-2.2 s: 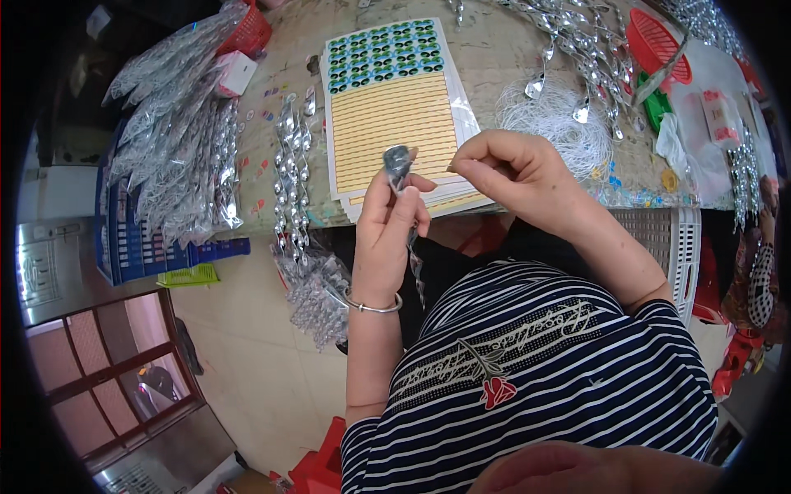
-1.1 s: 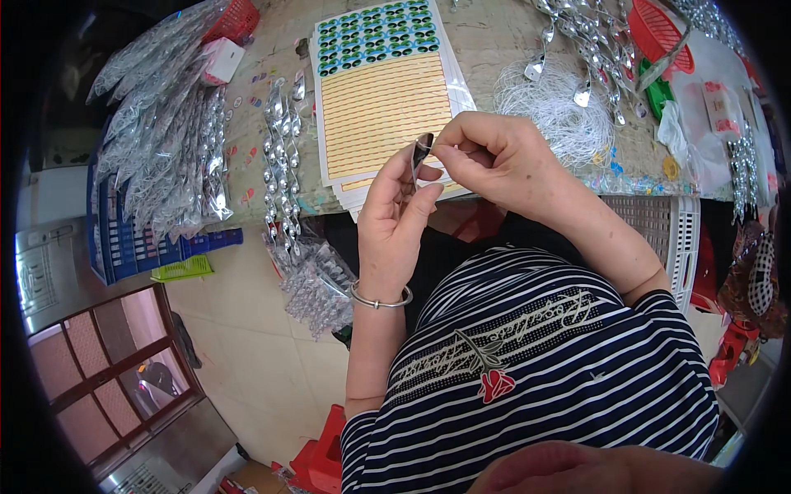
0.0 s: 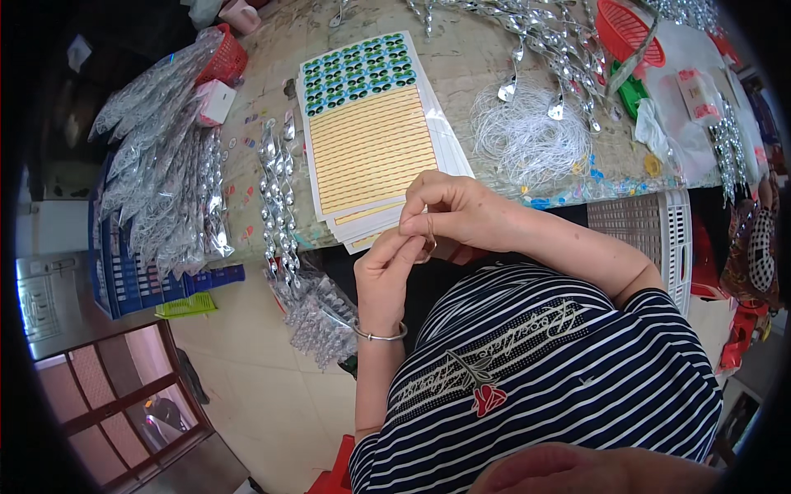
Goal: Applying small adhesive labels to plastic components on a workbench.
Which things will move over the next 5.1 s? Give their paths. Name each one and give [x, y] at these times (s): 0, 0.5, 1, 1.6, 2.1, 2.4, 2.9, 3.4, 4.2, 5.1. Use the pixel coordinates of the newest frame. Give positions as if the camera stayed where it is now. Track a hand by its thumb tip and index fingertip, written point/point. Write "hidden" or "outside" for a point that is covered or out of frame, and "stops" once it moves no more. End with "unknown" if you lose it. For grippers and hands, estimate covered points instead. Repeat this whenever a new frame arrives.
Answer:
silver twisted spiral strip: [428, 237] [503, 195] hidden hidden hidden hidden hidden hidden hidden hidden
thin white string: [414, 232] [426, 241] [420, 223] [425, 211] [424, 234] [420, 235] [413, 226] [413, 224] [418, 224] [422, 236]
left hand: [421, 244]/[424, 228] [379, 267]/[381, 261] [405, 236]/[409, 227] [413, 240]/[418, 232] [422, 240]/[429, 231] [418, 241]/[425, 232] [415, 236]/[419, 224] [417, 238]/[421, 227] [413, 239]/[420, 228] [417, 245]/[422, 242]
right hand: [409, 229]/[408, 225] [485, 207]/[486, 201] [434, 216]/[433, 211] [437, 190]/[433, 189] [414, 225]/[416, 229] [412, 222]/[415, 225] [414, 220]/[412, 217] [422, 220]/[415, 221] [420, 216]/[420, 216] [429, 229]/[427, 223]

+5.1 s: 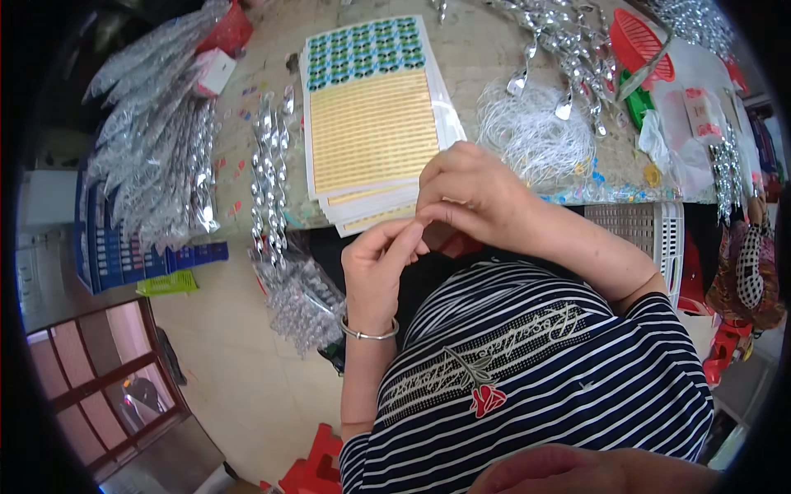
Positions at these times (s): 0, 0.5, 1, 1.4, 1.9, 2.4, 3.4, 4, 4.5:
left hand: [416, 230]/[422, 227] [408, 227]/[406, 220] [404, 231]/[410, 224] [405, 234]/[410, 231] [411, 231]/[415, 229] [415, 232]/[420, 226] stops
right hand: [433, 213]/[431, 207] [451, 195]/[444, 208] [434, 245]/[431, 241] [428, 255]/[429, 243] [435, 217]/[439, 211] [420, 212]/[413, 215] [435, 228]/[431, 218] [432, 222]/[432, 215] [433, 212]/[429, 211]

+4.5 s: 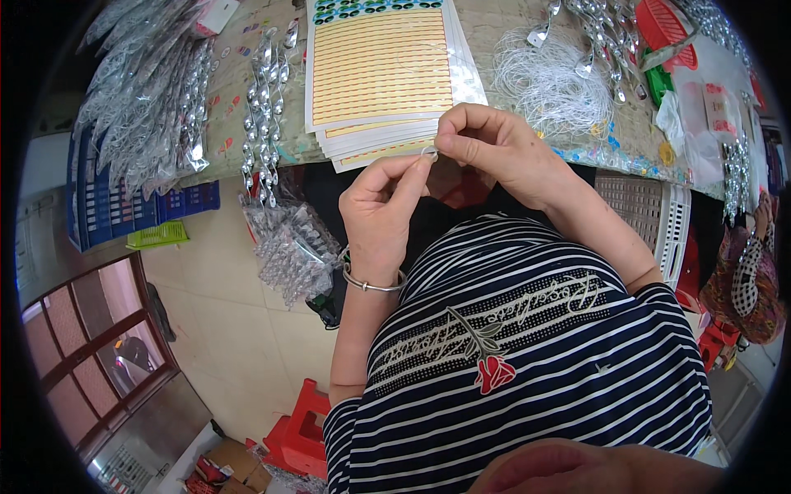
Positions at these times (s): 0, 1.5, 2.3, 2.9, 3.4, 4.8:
silver twisted spiral strip: hidden [400, 213] [254, 81] [252, 109] stops
silver twisted spiral strip: hidden hidden outside [442, 22] [375, 115] [390, 135]
thin white string: [429, 151] [448, 114] hidden hidden hidden hidden
left hand: [424, 164]/[425, 155] [406, 226]/[411, 212] [253, 117]/[243, 99] [294, 63]/[257, 42] [286, 72]/[307, 35] [418, 134]/[417, 125]
right hand: [442, 141]/[437, 142] [475, 47]/[476, 59] [569, 11]/[573, 10] [507, 52]/[499, 57] [447, 144]/[440, 168] [430, 118]/[434, 115]

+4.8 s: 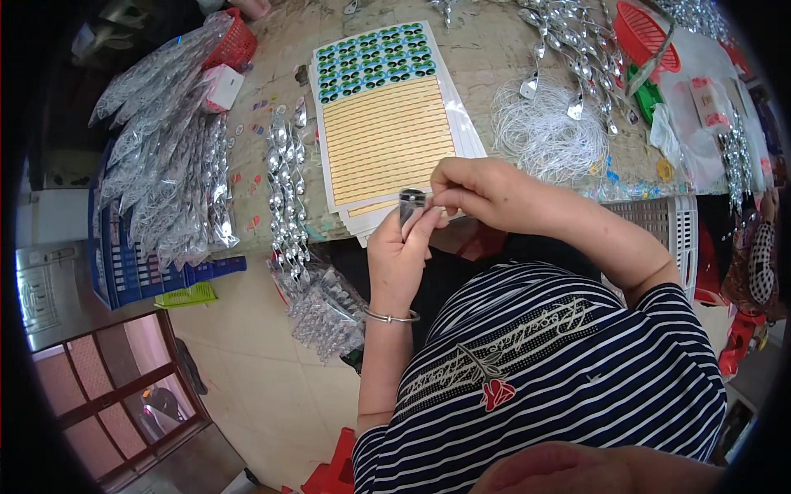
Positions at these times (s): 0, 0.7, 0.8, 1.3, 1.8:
thin white string: [431, 201] [451, 210] [453, 215] [462, 198] [440, 196]
left hand: [434, 211]/[431, 202] [449, 218]/[449, 217] [448, 220]/[451, 219] [426, 219]/[429, 195] [430, 223]/[421, 193]
right hand: [442, 199]/[446, 194] [463, 220]/[460, 205] [466, 222]/[466, 217] [474, 194]/[466, 194] [453, 199]/[453, 195]

